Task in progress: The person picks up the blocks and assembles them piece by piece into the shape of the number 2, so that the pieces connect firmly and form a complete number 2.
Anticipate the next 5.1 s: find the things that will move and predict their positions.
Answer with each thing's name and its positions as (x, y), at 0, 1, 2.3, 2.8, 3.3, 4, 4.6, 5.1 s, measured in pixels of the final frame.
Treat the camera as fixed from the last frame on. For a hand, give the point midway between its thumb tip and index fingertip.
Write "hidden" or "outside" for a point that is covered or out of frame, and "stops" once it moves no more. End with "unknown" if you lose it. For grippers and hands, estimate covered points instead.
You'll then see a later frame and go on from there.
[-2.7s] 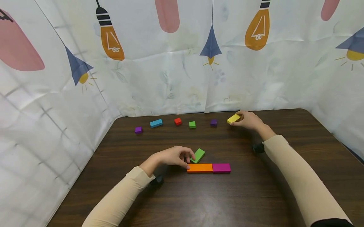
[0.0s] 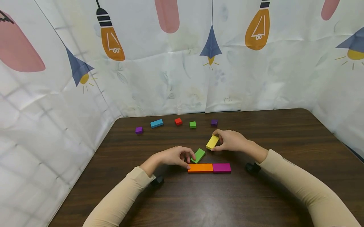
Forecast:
right hand: (208, 144) (204, 147) (204, 146) (203, 146) (202, 146) (203, 144) (207, 130) (208, 123)

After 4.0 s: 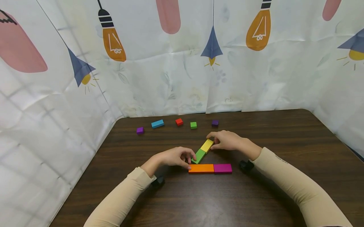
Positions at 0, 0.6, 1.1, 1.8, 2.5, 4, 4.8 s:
small dark purple cube: (215, 124) (215, 124) (215, 124) (215, 124) (215, 123) (215, 127) (214, 131)
right hand: (204, 145) (207, 130) (209, 123) (212, 122) (212, 123) (212, 127) (211, 132)

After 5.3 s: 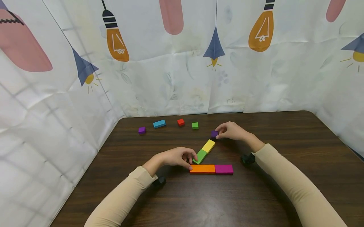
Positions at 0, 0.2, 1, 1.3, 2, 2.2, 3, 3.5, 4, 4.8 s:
right hand: (212, 135) (211, 136) (210, 138) (210, 138) (210, 139) (210, 139) (210, 140) (211, 139) (213, 138) (209, 125)

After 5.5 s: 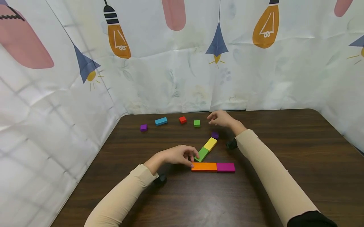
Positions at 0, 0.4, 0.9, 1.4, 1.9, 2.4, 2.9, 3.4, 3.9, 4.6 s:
small green cube: (197, 124) (197, 124) (197, 124) (197, 123) (197, 124) (200, 122) (203, 121) (207, 123) (210, 124) (215, 125)
right hand: (203, 121) (199, 122) (195, 123) (193, 123) (193, 124) (197, 123) (199, 122) (203, 124) (207, 123) (211, 126)

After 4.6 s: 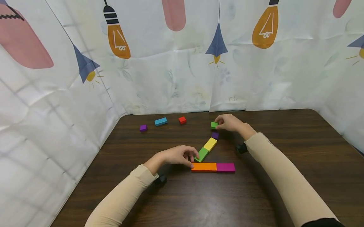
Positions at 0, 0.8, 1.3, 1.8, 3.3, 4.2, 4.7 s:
left hand: (191, 165) (190, 165) (191, 165) (191, 165) (190, 165) (189, 162) (179, 147)
right hand: (211, 126) (211, 129) (212, 130) (212, 129) (213, 130) (215, 132) (215, 142)

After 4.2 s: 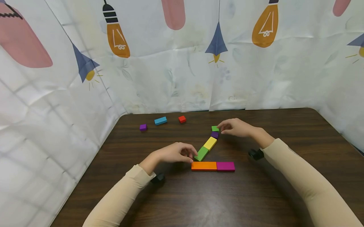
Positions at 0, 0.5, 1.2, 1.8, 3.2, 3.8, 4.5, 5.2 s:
left hand: (189, 161) (179, 146) (172, 131) (172, 121) (173, 117) (176, 119) (177, 120) (182, 119)
right hand: (215, 131) (215, 141) (215, 159) (208, 159) stops

